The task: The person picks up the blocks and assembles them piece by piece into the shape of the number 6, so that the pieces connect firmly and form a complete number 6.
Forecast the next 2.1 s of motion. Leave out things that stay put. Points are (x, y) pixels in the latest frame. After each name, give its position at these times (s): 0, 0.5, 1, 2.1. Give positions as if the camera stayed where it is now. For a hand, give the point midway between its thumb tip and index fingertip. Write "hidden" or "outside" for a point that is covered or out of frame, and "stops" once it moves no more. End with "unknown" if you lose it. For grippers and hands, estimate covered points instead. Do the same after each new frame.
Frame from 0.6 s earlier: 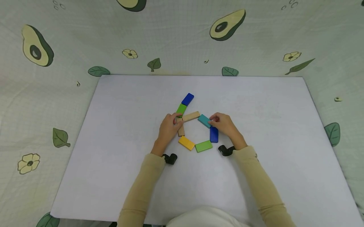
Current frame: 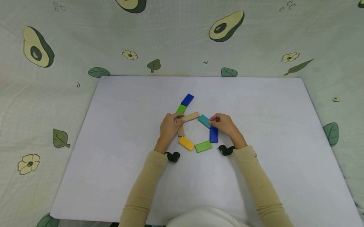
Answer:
right hand: (212, 122) (214, 121) (214, 121) (220, 129)

